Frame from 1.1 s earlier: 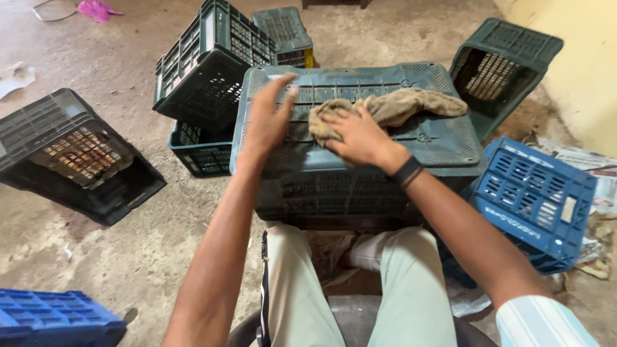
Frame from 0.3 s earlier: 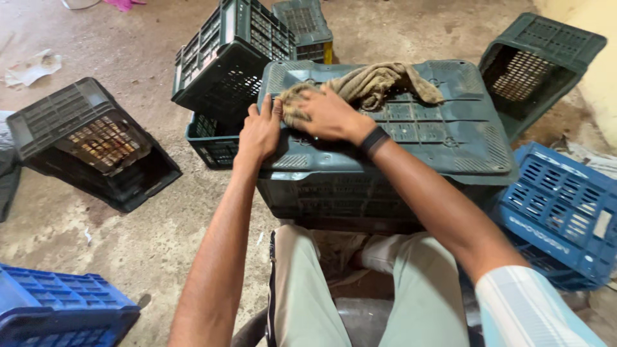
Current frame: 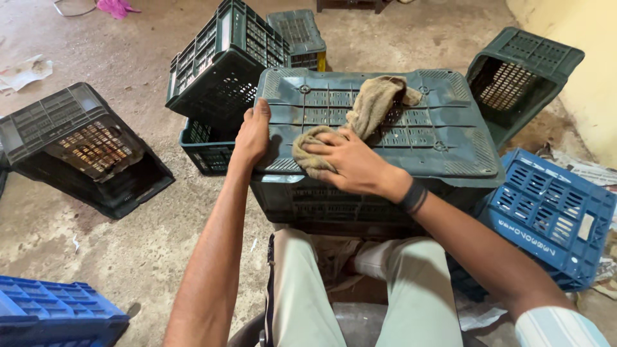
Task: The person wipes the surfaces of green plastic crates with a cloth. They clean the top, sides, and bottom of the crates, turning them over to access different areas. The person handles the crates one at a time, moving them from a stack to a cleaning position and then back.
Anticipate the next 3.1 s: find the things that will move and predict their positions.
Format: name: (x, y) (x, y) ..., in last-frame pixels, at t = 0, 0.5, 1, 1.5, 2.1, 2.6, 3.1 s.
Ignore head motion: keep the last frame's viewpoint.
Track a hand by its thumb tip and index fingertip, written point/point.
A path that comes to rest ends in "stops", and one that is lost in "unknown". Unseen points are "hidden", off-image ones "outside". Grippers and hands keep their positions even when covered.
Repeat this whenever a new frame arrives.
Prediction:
beige cleaning cloth: (359, 120) (339, 83) (335, 99) (385, 131) (392, 129) (357, 156) (465, 113)
left hand: (261, 100)/(259, 101) (260, 101)/(260, 97) (258, 100)/(254, 96) (258, 98)/(251, 96) (251, 92)/(248, 99) (245, 103)/(250, 123) (250, 100)/(251, 124)
right hand: (313, 173)/(299, 159) (268, 90)/(273, 66) (283, 142)/(270, 133) (370, 190)/(356, 166) (335, 169)/(342, 147) (304, 197)/(296, 168) (410, 123)/(429, 100)

